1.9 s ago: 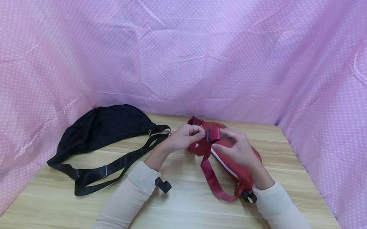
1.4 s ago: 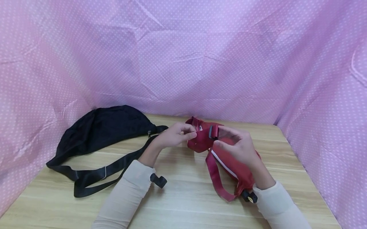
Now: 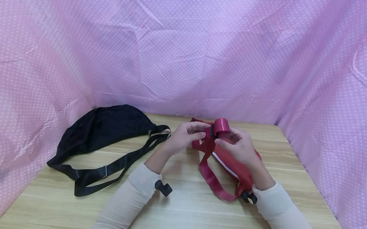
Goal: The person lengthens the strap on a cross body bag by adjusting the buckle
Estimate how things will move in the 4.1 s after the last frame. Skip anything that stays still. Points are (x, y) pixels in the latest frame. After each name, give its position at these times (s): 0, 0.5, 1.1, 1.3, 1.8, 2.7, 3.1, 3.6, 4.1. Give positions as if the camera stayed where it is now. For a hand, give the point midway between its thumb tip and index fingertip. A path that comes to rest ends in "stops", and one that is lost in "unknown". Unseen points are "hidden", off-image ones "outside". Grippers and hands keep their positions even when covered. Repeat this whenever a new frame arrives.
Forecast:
left hand: (208, 131) (207, 135) (210, 137) (211, 138) (211, 137) (212, 131) (211, 134) (208, 133) (210, 130)
right hand: (216, 137) (218, 136) (217, 139) (217, 138) (222, 135) stops

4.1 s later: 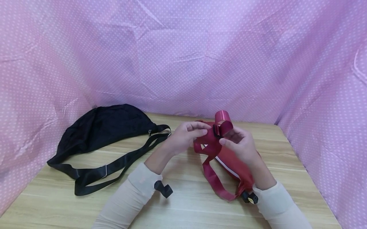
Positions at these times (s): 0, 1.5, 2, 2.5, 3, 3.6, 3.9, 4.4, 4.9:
right hand: (220, 136) (219, 136) (227, 132) (228, 130) (229, 129) (229, 129) (229, 128) (228, 128) (218, 131)

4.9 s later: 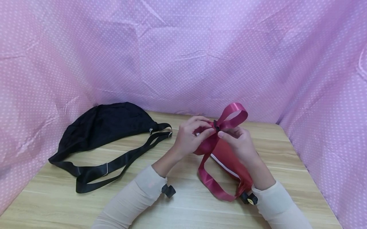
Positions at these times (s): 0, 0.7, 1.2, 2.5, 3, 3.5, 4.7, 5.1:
left hand: (212, 130) (215, 130) (211, 128) (215, 130) (215, 131) (217, 132) (201, 129) (203, 126)
right hand: (219, 131) (224, 129) (227, 128) (220, 131) (221, 132) (225, 131) stops

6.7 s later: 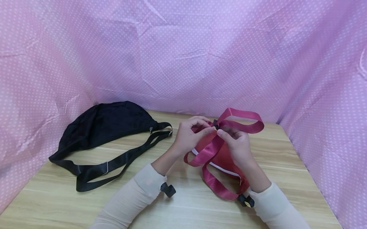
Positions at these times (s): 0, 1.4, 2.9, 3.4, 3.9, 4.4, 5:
left hand: (211, 129) (206, 123) (198, 116) (195, 112) (199, 117) (196, 114) (204, 122)
right hand: (218, 130) (215, 129) (213, 135) (210, 153) (213, 139) (213, 157) (216, 139)

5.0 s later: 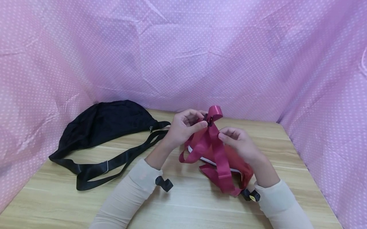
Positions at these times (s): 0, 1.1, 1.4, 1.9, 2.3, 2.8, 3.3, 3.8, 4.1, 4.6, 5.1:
red crossbody bag with strap: (218, 153) (220, 155) (219, 155) (219, 154) (219, 153) (219, 154) (219, 152) (220, 150) (218, 147) (215, 142) (212, 141)
left hand: (204, 121) (207, 128) (206, 129) (204, 131) (208, 133) (209, 133) (193, 139) (189, 139) (186, 130) (182, 124) (177, 123)
right hand: (217, 138) (219, 150) (220, 152) (216, 146) (215, 136) (212, 138) (222, 132) (238, 123) (247, 118) (236, 117) (204, 136)

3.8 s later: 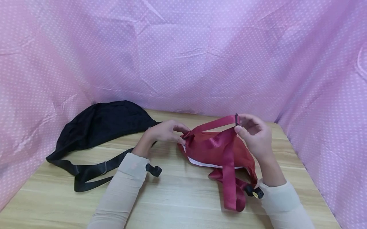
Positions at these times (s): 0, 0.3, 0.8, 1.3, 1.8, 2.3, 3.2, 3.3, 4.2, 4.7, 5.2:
red crossbody bag with strap: (218, 150) (217, 148) (214, 142) (211, 142) (211, 140) (212, 139) (212, 140) (214, 140) (224, 137) (230, 136) (241, 136)
left hand: (188, 139) (184, 131) (181, 124) (176, 124) (173, 121) (171, 122) (160, 159) (165, 158) (186, 154) (186, 146) (176, 148)
right hand: (237, 124) (245, 118) (234, 118) (202, 137) (188, 146) (190, 155) (204, 143) (206, 142) (222, 137) (228, 137) (243, 138)

